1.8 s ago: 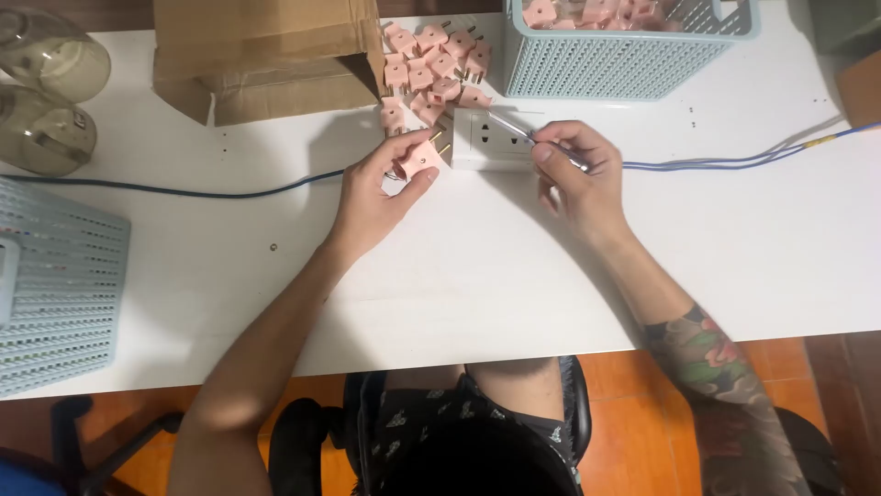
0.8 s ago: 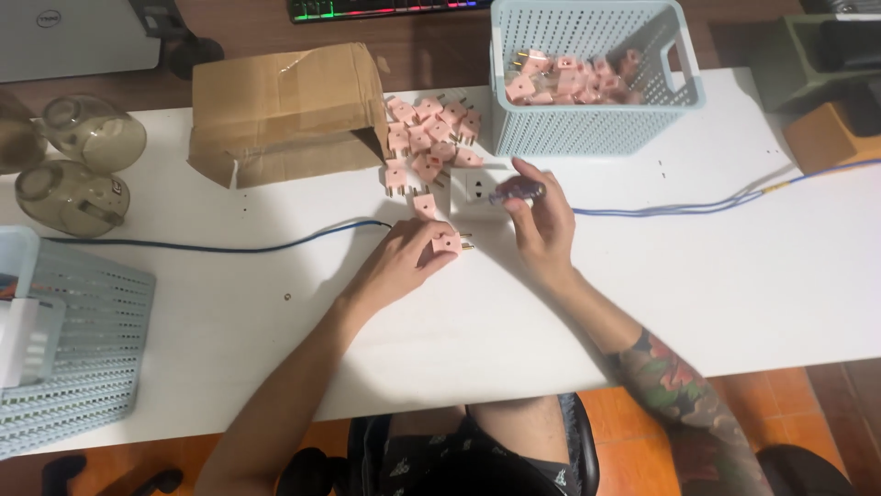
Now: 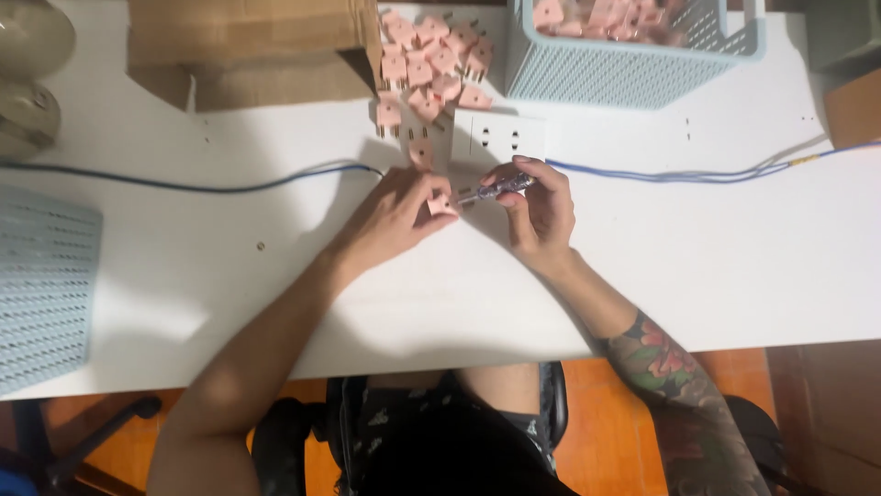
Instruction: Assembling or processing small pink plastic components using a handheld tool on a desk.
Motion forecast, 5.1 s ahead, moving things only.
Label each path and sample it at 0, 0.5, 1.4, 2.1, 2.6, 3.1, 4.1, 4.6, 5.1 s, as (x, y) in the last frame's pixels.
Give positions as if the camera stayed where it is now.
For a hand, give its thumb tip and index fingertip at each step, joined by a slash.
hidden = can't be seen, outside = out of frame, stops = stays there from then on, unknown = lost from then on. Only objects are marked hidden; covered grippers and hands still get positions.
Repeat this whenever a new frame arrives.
small clear-handled screwdriver: (493, 190) (475, 204) (475, 202) (471, 205) (474, 213) stops
pink plug body: (442, 205) (441, 208) (444, 208) (449, 210) (450, 227) (451, 225) (450, 225) (454, 219) (456, 220)
pink plug cover: (442, 204) (441, 207) (444, 206) (449, 209) (450, 225) (451, 224) (450, 224) (455, 217) (456, 218)
left hand: (453, 220)/(448, 191) (447, 222)/(444, 193) (451, 226)/(444, 193) (450, 229)/(448, 191) (458, 250)/(455, 210) (460, 246)/(444, 222) (459, 239)/(445, 218) stops
right hand: (499, 195)/(515, 156) (480, 210)/(485, 181) (473, 207)/(482, 181) (469, 204)/(466, 191) (477, 206)/(462, 183) (466, 219)/(456, 199) (476, 208)/(474, 183) (471, 210)/(460, 180) (472, 215)/(460, 187)

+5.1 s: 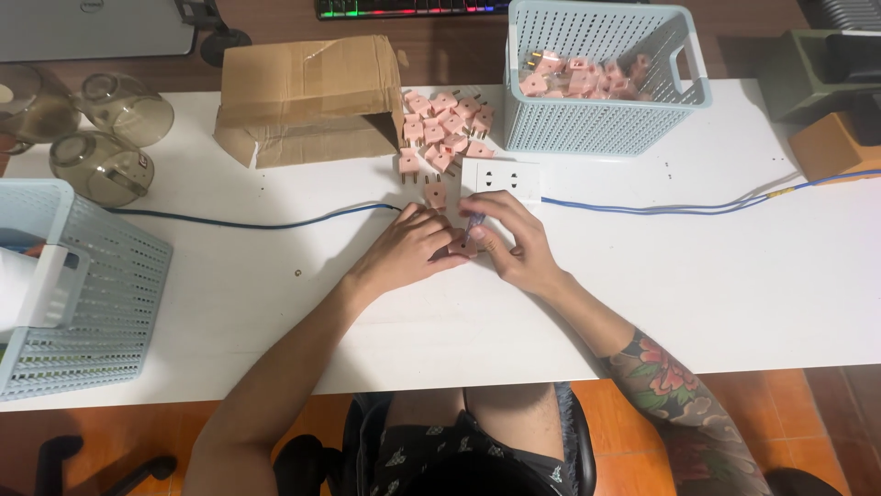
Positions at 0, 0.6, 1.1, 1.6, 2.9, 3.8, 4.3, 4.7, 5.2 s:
right hand: (474, 227)/(464, 203) (480, 225)/(465, 204) (476, 227)/(462, 207) (480, 223)/(464, 209) (480, 227)/(467, 205) (472, 233)/(463, 216) (471, 233)/(460, 220) (471, 231)/(462, 210) (473, 231)/(464, 207)

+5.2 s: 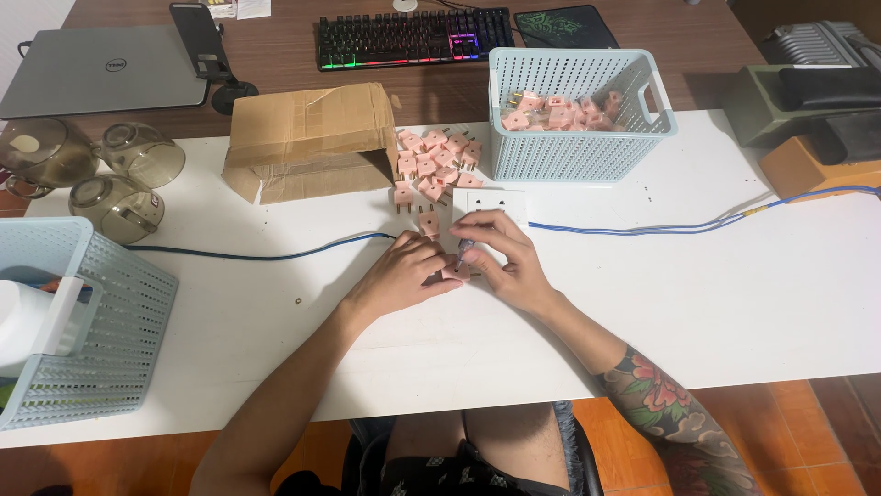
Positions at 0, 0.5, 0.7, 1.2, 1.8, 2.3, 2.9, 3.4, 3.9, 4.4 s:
small clear-handled screwdriver: (465, 249) (464, 251) (471, 243) (518, 222) (514, 228) (487, 275) (487, 279) (485, 281) (512, 257) (510, 257)
pink plug body: (454, 270) (454, 270) (456, 273) (459, 267) (436, 237) (417, 222) stops
pink plug cover: (454, 269) (454, 269) (456, 271) (459, 265) (436, 237) (417, 222) stops
tiny metal nut: hidden hidden hidden hidden (433, 308) (433, 308) (433, 308) (432, 303) (440, 287) (440, 287)
brass plug pin: hidden hidden (475, 267) hidden hidden (432, 212) (434, 214) (435, 215) (436, 214) hidden
left hand: (458, 284)/(452, 264) (462, 287)/(454, 265) (462, 294)/(451, 269) (461, 274)/(459, 259) (428, 228)/(443, 220) (402, 213)/(418, 208) stops
right hand: (462, 252)/(453, 230) (457, 256)/(449, 236) (478, 238)/(466, 218) (531, 209)/(518, 186) (485, 219)/(485, 214) (440, 314)/(433, 307) (437, 302)/(439, 293) (435, 306)/(438, 299) (461, 267)/(464, 260) (454, 273)/(458, 267)

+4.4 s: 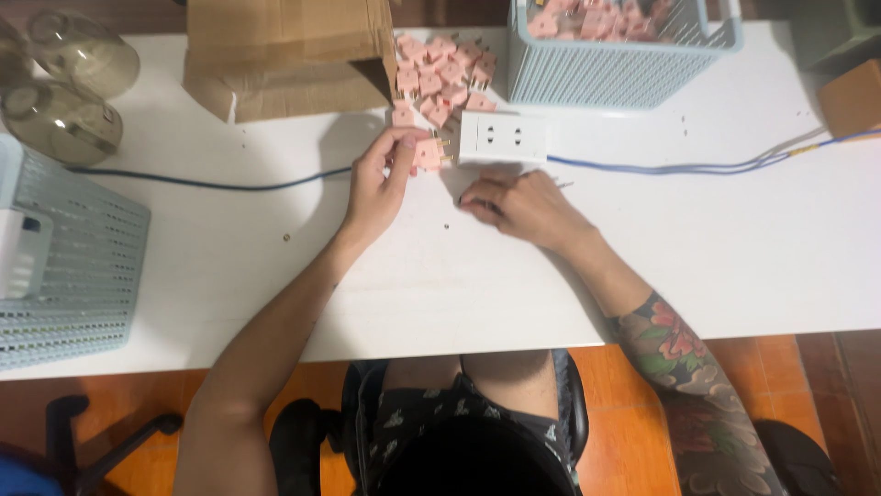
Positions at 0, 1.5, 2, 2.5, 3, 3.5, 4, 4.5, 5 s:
small clear-handled screwdriver: (526, 194) (500, 213) (517, 195) (516, 185) (522, 198) (522, 200) (551, 189) (545, 190) (521, 142)
pink plug body: (428, 154) (425, 153) (427, 155) (435, 164) (455, 202) (452, 208) stops
pink plug cover: (428, 154) (424, 155) (426, 156) (435, 166) (456, 203) (453, 206) (479, 182) stops
tiny metal nut: (446, 226) (442, 214) (461, 193) hidden hidden hidden hidden hidden hidden
brass plug pin: hidden (442, 143) (444, 144) (453, 155) (459, 172) (465, 187) (470, 202) stops
left hand: (410, 138)/(428, 134) (409, 141)/(427, 138) (410, 143)/(429, 140) (424, 153)/(440, 147) (455, 196)/(461, 174) (459, 228)/(460, 179) (455, 230)/(453, 188) (458, 224)/(453, 201) (461, 223)/(457, 205)
right hand: (462, 211)/(466, 203) (442, 227)/(450, 210) (466, 195)/(468, 188) (466, 184)/(473, 155) (459, 216)/(466, 189) (457, 219)/(461, 193) (467, 190)/(480, 176) (471, 194)/(489, 167) (507, 154)/(505, 109)

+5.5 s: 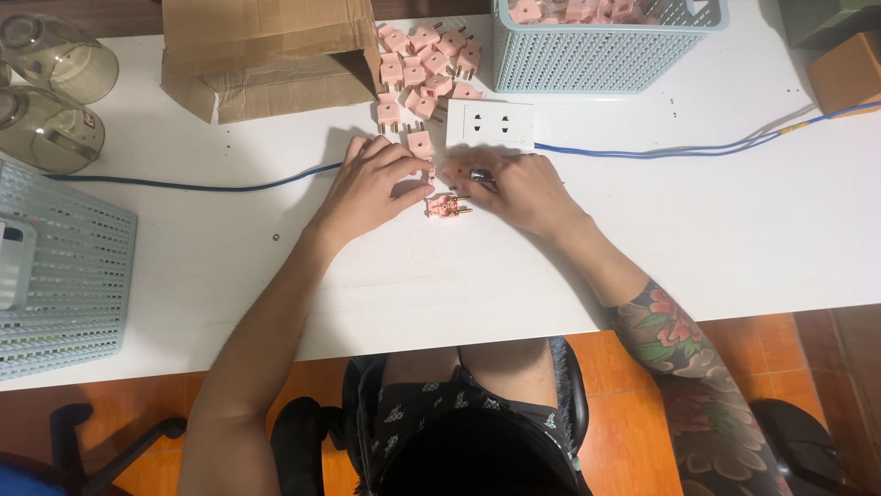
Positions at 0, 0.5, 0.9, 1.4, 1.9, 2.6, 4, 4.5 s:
small clear-handled screwdriver: (507, 180) (521, 180) (511, 181) (510, 140) (519, 139) (514, 164) hidden hidden
dark blue cable with stripped ends: (220, 189) (220, 189) (218, 188) (218, 187) (220, 186) (237, 182) (246, 179) (248, 180)
left hand: (430, 192)/(428, 173) (435, 192)/(433, 167) (389, 163)/(381, 145) (384, 148)/(373, 168) (389, 146)/(380, 164) (416, 174)/(406, 176) (425, 177)/(416, 180) (428, 185)/(419, 184)
right hand: (452, 177)/(456, 160) (467, 182)/(483, 161) (472, 190)/(473, 180) (485, 144)/(477, 133) (507, 145)/(513, 133) (496, 155)/(503, 147) (446, 191)/(451, 184) (444, 181)/(450, 171)

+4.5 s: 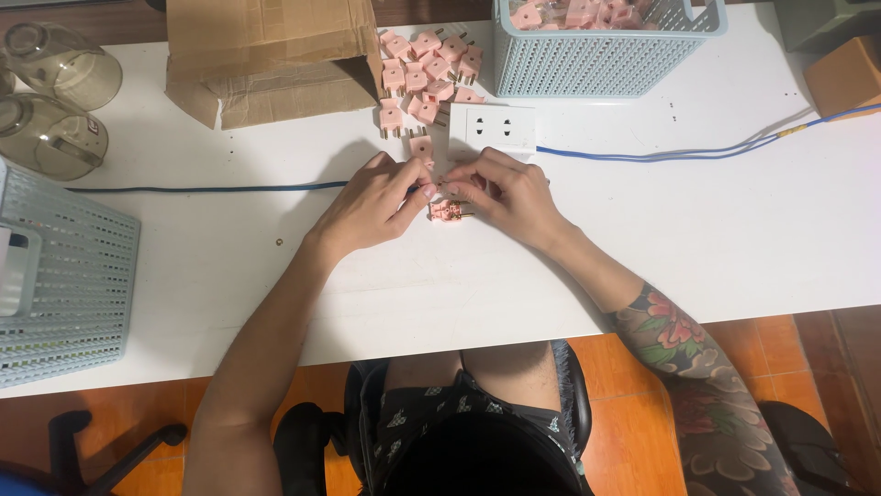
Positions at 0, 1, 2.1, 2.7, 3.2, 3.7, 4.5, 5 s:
brass plug pin: hidden hidden (454, 189) (453, 183) (463, 170) (457, 180) stops
left hand: (432, 190)/(423, 190) (447, 222)/(433, 209) (428, 196)/(418, 202) (438, 187)/(416, 196) (422, 169)/(416, 197) (437, 180)/(420, 194) (436, 186)/(423, 194) (438, 186)/(427, 193)
right hand: (448, 187)/(454, 177) (464, 206)/(469, 196) (462, 195)/(463, 188) (457, 190)/(455, 182) (461, 178)/(460, 169) (458, 186)/(456, 176) stops

